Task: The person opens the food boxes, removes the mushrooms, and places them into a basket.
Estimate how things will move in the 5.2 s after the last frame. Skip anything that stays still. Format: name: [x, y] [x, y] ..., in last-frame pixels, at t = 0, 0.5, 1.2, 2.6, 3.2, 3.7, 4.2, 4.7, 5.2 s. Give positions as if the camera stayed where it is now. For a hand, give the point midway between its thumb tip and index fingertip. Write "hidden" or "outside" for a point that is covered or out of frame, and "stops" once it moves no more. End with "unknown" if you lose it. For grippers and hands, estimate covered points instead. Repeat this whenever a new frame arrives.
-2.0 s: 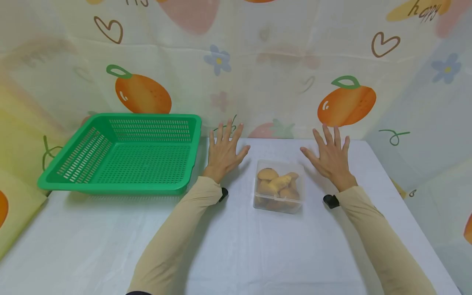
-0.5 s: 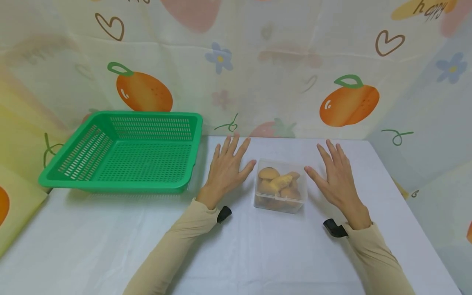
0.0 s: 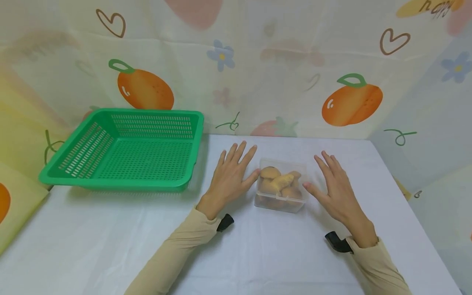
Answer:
left hand: [253, 159] [270, 174] [278, 195] [279, 194] [278, 193] [280, 188] [265, 169] [257, 162] [266, 175]
right hand: [304, 169] [296, 177] [292, 182] stops

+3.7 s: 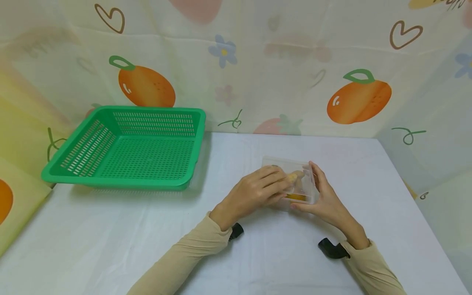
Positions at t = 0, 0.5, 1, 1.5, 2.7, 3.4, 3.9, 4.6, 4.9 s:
yellow mushroom: [291, 178] [291, 178] [291, 178] [291, 178] [272, 174] [268, 174] [249, 164] [207, 149] [198, 145]
left hand: [283, 187] [268, 168] [260, 161] [269, 174] [263, 179] [261, 176] [243, 167] [201, 152] [192, 149]

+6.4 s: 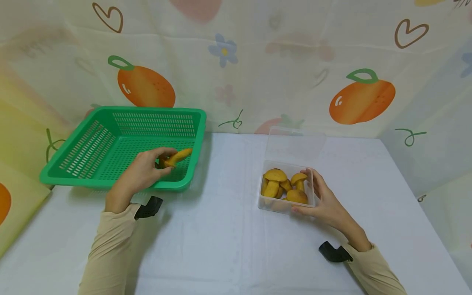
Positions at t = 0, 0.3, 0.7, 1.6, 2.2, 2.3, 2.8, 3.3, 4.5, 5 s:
yellow mushroom: [176, 158] [176, 161] [176, 164] [177, 172] stops
left hand: [172, 161] [173, 164] [173, 166] [174, 160] [182, 157] [185, 156] [196, 158] [215, 166] [257, 173] [266, 174]

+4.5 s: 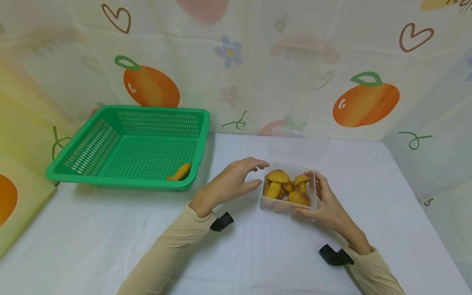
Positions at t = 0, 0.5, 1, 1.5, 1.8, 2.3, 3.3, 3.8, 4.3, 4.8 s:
yellow mushroom: [276, 183] [276, 183] [276, 183] [276, 183] [277, 182] [277, 179] [266, 172] [261, 173] [258, 178] [242, 170]
left hand: [260, 174] [269, 175] [273, 175] [275, 177] [274, 177] [272, 172] [258, 167] [253, 172] [251, 179] [237, 174]

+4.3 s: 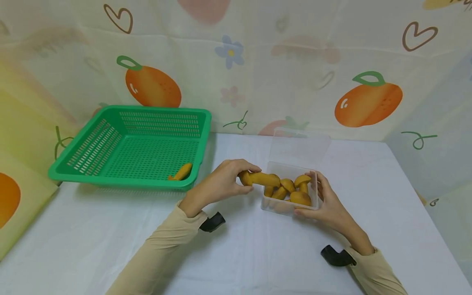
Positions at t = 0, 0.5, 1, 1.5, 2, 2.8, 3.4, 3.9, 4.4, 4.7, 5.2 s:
yellow mushroom: [260, 179] [243, 170] [217, 157] [192, 149] [180, 147] [170, 149] [173, 153] [176, 159] [175, 160] [167, 160] [167, 160]
left hand: [252, 179] [238, 174] [211, 161] [189, 152] [177, 149] [168, 151] [169, 156] [172, 160] [173, 161] [173, 157] [184, 155]

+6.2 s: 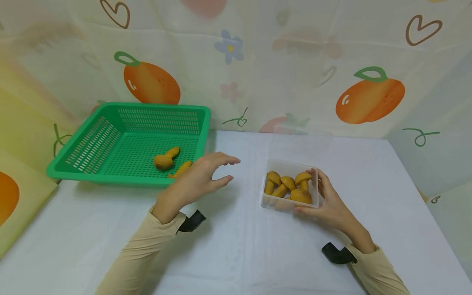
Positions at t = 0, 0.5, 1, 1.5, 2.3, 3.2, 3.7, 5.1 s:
yellow mushroom: [301, 196] [301, 196] [301, 196] [301, 196] [300, 195] [299, 183] [295, 179] [265, 161]
left hand: [231, 170] [252, 178] [274, 182] [288, 187] [297, 196] [296, 182] [296, 179] [265, 161]

